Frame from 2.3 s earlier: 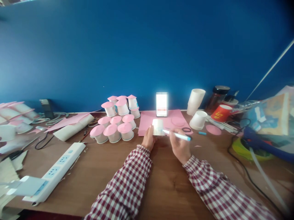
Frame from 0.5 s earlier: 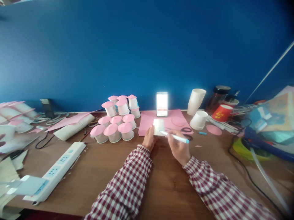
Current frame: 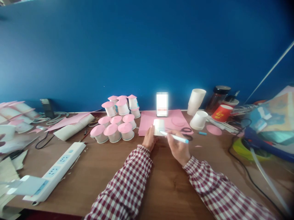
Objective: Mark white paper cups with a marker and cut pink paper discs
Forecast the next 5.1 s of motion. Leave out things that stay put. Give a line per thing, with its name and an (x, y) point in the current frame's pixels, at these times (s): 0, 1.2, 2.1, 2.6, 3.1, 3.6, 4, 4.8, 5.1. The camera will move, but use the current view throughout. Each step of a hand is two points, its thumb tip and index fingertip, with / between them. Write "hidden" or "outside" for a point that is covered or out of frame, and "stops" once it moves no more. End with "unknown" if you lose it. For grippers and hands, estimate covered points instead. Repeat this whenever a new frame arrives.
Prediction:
right hand: (168, 135)/(167, 134) (169, 135)/(168, 135) (170, 134)/(169, 134) (171, 133)/(170, 133) (172, 132)/(171, 134) (173, 132)/(172, 134) (172, 132)/(171, 134) (168, 136)/(166, 133) (167, 136)/(166, 133)

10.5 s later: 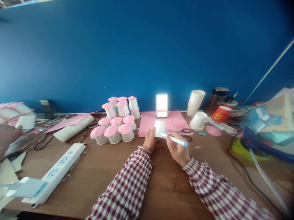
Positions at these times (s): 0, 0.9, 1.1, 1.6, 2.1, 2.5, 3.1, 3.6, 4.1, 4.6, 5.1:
white marker with blue end: (173, 139) (175, 138) (179, 135) (177, 137) (177, 137) (176, 137) (176, 139) (178, 136) (180, 132) (178, 138) (176, 142)
left hand: (154, 126)/(161, 129) (153, 126)/(161, 128) (153, 126)/(161, 128) (151, 125)/(159, 126) (151, 125)/(159, 126) (150, 124)/(159, 125) (150, 125)/(159, 126) (150, 123)/(158, 124) (150, 122)/(158, 123) (151, 123)/(160, 124) (151, 124)/(161, 126)
right hand: (168, 137)/(166, 135) (169, 136)/(168, 135) (173, 133)/(171, 134) (171, 134)/(170, 133) (171, 135)/(170, 133) (170, 135)/(169, 134) (169, 136)/(168, 132) (170, 132)/(171, 130) (171, 129)/(173, 129) (169, 134)/(169, 130) (168, 138)/(166, 134)

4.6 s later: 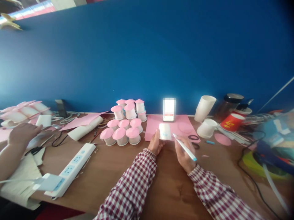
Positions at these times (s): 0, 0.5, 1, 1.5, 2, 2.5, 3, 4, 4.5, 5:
right hand: (177, 141)/(176, 138) (175, 146)/(174, 141) (174, 145)/(174, 142) (174, 145)/(173, 143) (174, 145)/(173, 141) stops

